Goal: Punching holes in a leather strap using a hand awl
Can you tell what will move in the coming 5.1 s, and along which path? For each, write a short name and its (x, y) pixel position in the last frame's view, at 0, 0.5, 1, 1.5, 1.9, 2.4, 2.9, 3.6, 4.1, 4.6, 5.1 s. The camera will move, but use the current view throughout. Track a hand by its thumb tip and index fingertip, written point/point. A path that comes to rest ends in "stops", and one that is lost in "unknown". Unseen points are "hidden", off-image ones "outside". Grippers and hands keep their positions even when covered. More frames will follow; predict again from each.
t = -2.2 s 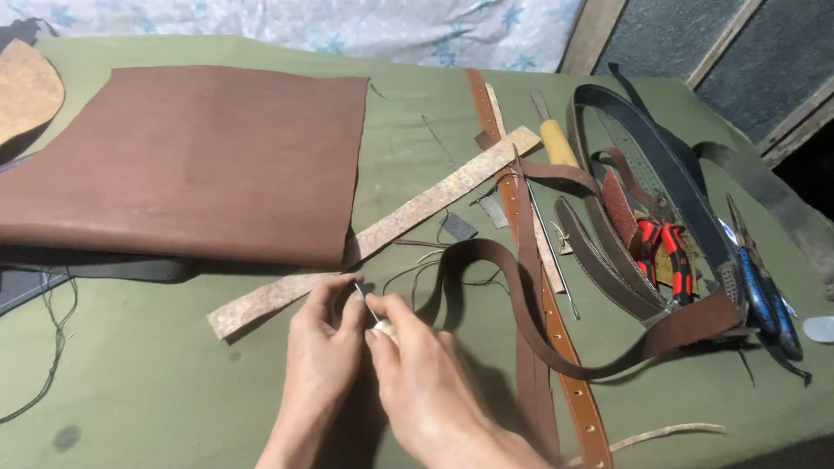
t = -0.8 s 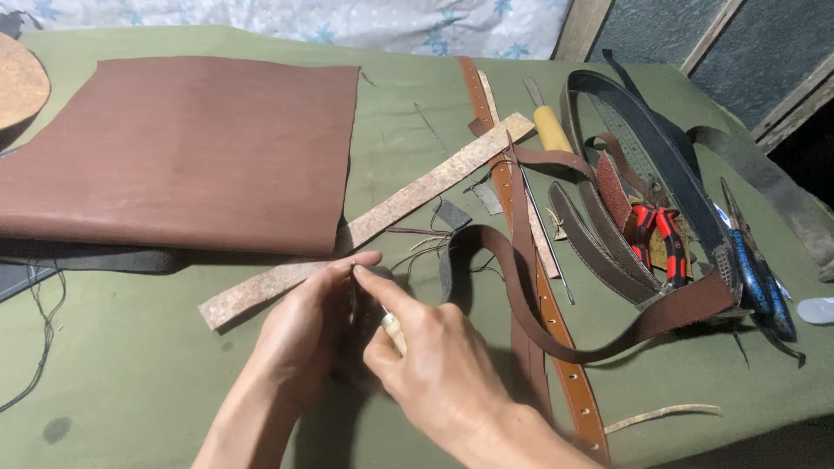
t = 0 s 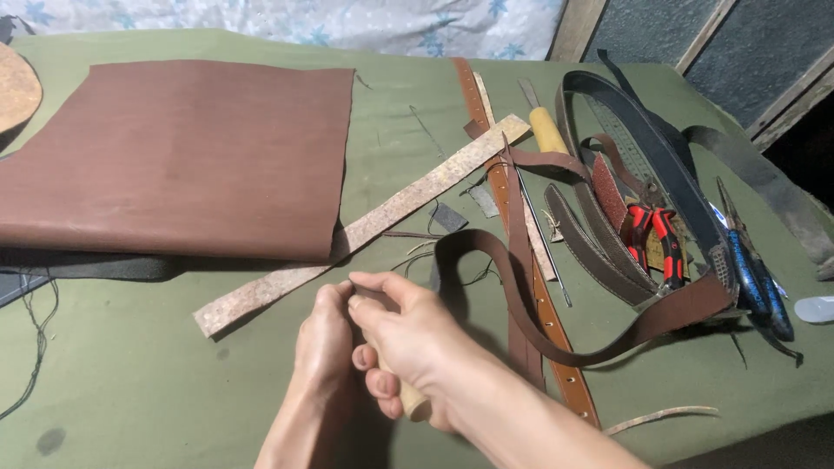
awl with pale wooden handle: (401, 384) (364, 393) (371, 337) (373, 317) (371, 332) (364, 322) (376, 325) (378, 334) (382, 328) (391, 325) (390, 318)
long brown leather strap with dark underside: (500, 255) (498, 259) (499, 258) (498, 259) (498, 260) (496, 261) (485, 259) (482, 263) (483, 266) (480, 264) (475, 267)
left hand: (336, 286)/(358, 297) (330, 285)/(352, 302) (333, 302)/(349, 289) (344, 291)/(367, 286) (348, 302)/(369, 301) (348, 302)/(365, 310) (342, 286)/(343, 274) (347, 294)/(347, 291) (345, 297)/(342, 292) (355, 283)/(350, 293) (360, 301)/(352, 323)
right hand: (362, 307)/(358, 270) (344, 306)/(328, 286) (367, 352)/(340, 291) (375, 304)/(372, 278) (369, 299)/(352, 287) (365, 318)/(352, 299) (377, 330)/(358, 288) (378, 346)/(359, 300) (378, 333)/(356, 295) (393, 332)/(372, 290) (387, 319)/(376, 296)

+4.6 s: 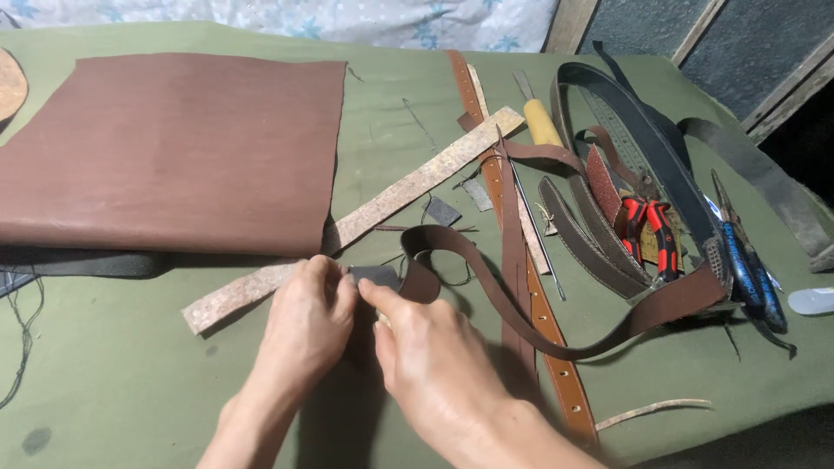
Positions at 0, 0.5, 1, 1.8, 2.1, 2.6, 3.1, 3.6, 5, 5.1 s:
awl with pale wooden handle: (383, 320) (383, 314) (384, 327) (369, 317) (376, 301) (376, 308) (379, 306) (364, 300) hidden hidden
long brown leather strap with dark underside: (474, 258) (469, 261) (468, 262) (519, 253) (515, 249) (519, 254) (517, 256) (510, 252) (502, 273) (502, 273)
left hand: (347, 278)/(343, 288) (353, 296)/(345, 318) (343, 307)/(336, 324) (345, 300)/(338, 319) (348, 284)/(350, 308) (311, 249)/(324, 247) (339, 252)/(351, 262) (338, 238)/(350, 240) (327, 285)/(336, 306) (323, 287)/(332, 306)
right hand: (386, 327)/(364, 286) (379, 314)/(369, 291) (377, 330)/(367, 309) (352, 291)/(369, 306) (360, 300)/(360, 286) (375, 318)/(341, 255) (345, 311)/(364, 295) (358, 286)/(354, 304) (352, 325)/(350, 326) (346, 321)/(344, 330)

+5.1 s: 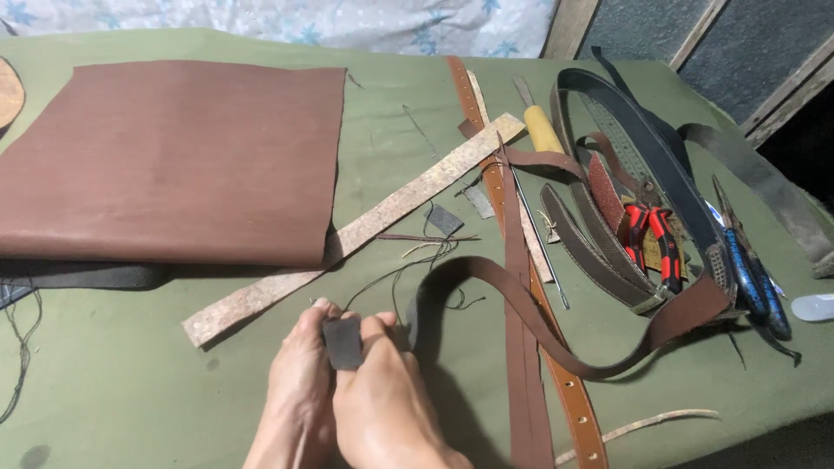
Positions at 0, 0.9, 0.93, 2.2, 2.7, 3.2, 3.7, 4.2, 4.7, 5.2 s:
awl with pale wooden handle: hidden hidden hidden hidden (342, 380) (344, 385) (347, 391) (349, 398) (343, 370) (343, 364)
left hand: (323, 295)/(333, 315) (318, 303)/(329, 316) (318, 304)/(329, 316) (322, 306)/(346, 333) (319, 304)/(343, 332) (319, 304)/(356, 330) (319, 306)/(367, 325) (294, 311)/(328, 314) (318, 309)/(381, 298) (319, 311)/(349, 314)
right hand: (347, 331)/(345, 340) (329, 320)/(340, 348) (331, 322)/(341, 349) (339, 339)/(348, 391) (342, 377)/(347, 371) (312, 323)/(340, 385) (324, 348)/(336, 376) (342, 378)/(334, 392) (341, 338)/(336, 387) (319, 346)/(331, 380)

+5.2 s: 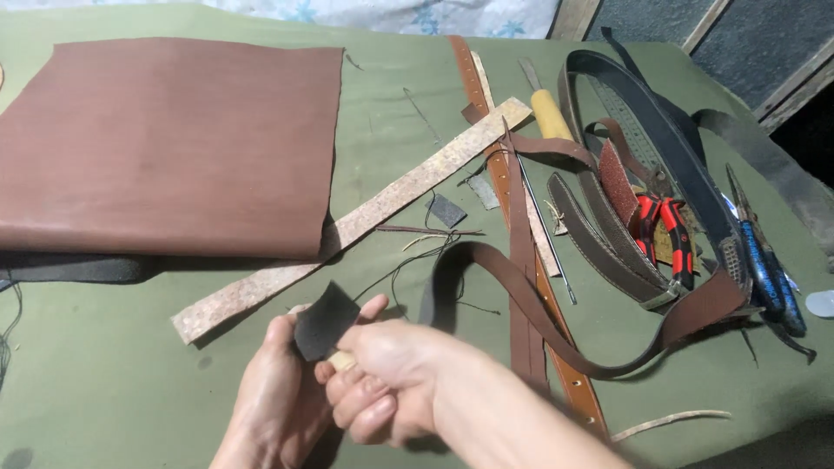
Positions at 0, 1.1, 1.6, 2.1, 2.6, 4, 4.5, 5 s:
awl with pale wooden handle: (341, 361) (376, 332) (373, 335) (376, 356) (385, 358) (399, 348) (405, 287) (420, 262)
long brown leather strap with dark underside: (504, 270) (518, 279) (512, 274) (513, 273) (516, 270) (501, 264) (493, 254) (485, 244)
left hand: (316, 307)/(347, 311) (331, 320)/(355, 286) (348, 308)/(351, 304) (351, 311)/(357, 316) (344, 304)/(347, 304) (343, 305)/(347, 306) (303, 326)/(332, 313) (303, 323)/(324, 298)
right hand: (317, 342)/(329, 378) (372, 361)/(384, 350) (365, 335)/(372, 387) (379, 322)/(367, 376) (384, 328)/(361, 375) (386, 334)/(395, 340) (380, 297)/(407, 315) (386, 281)/(426, 292)

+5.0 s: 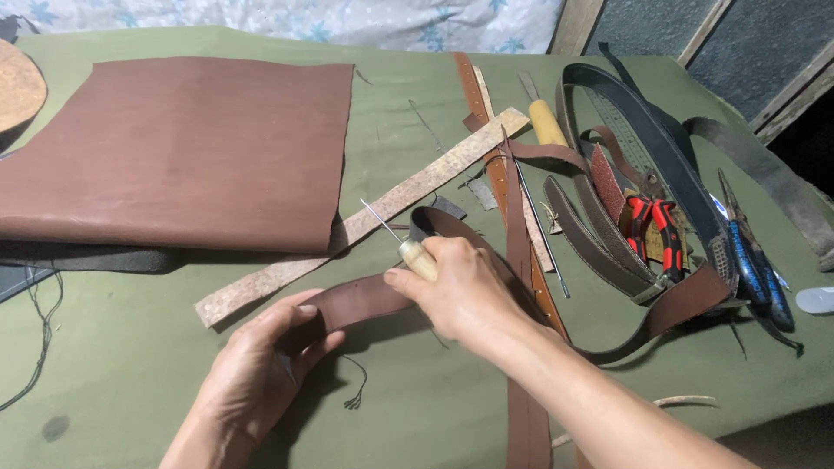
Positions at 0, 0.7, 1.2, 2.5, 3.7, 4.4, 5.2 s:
awl with pale wooden handle: (416, 258) (421, 258) (419, 261) (388, 267) (417, 283) (450, 304) (460, 309)
long brown leather strap with dark underside: (476, 242) (476, 244) (471, 236) (471, 239) (444, 227) (437, 230) (435, 264)
left hand: (309, 315)/(328, 293) (282, 306)/(298, 279) (252, 298)/(283, 277) (261, 307)/(252, 250) (327, 294)/(337, 267) (309, 268)/(304, 247) (385, 258)/(354, 231)
right hand: (384, 275)/(422, 286) (395, 273)/(434, 286) (394, 278)/(432, 287) (363, 292)/(392, 297) (410, 289)/(408, 286) (441, 314)/(441, 300) (445, 305)/(452, 295)

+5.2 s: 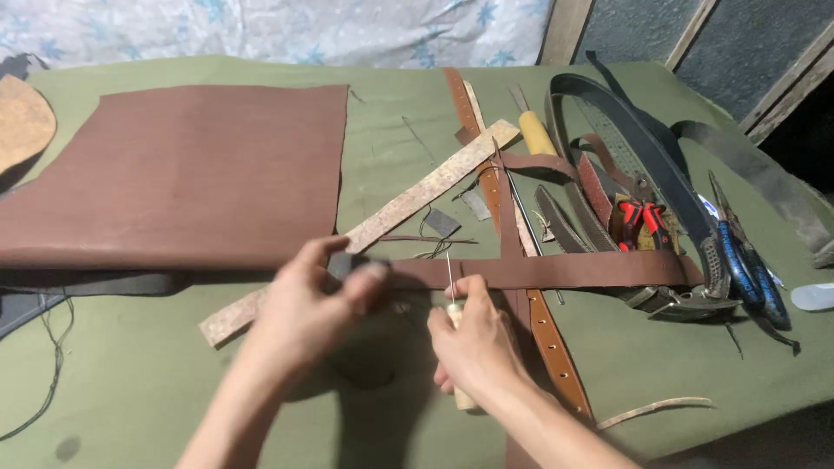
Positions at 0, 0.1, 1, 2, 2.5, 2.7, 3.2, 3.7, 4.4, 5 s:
awl with pale wooden handle: (456, 317) (456, 317) (464, 317) (520, 260) (447, 281) (493, 241) (471, 290) (594, 220) (579, 247) (568, 266)
long brown leather strap with dark underside: (430, 274) (423, 273) (435, 268) (406, 270) (393, 267) (418, 273) (415, 253) (159, 300) (179, 382) (175, 377)
left hand: (379, 270)/(351, 245) (420, 314)/(380, 252) (341, 107)/(343, 87) (364, 312)/(371, 284) (366, 301)/(367, 272) (316, 280)/(319, 260) (461, 315)/(447, 291) (168, 264)/(158, 278) (322, 307)/(307, 279) (283, 291)/(298, 293)
right hand: (441, 313)/(448, 303) (438, 307)/(448, 297) (445, 311)/(442, 320) (498, 268)/(493, 245) (411, 305)/(436, 302) (447, 266)/(466, 279) (397, 227)/(410, 231) (581, 232)/(582, 190) (564, 278)/(544, 223) (495, 301)/(497, 261)

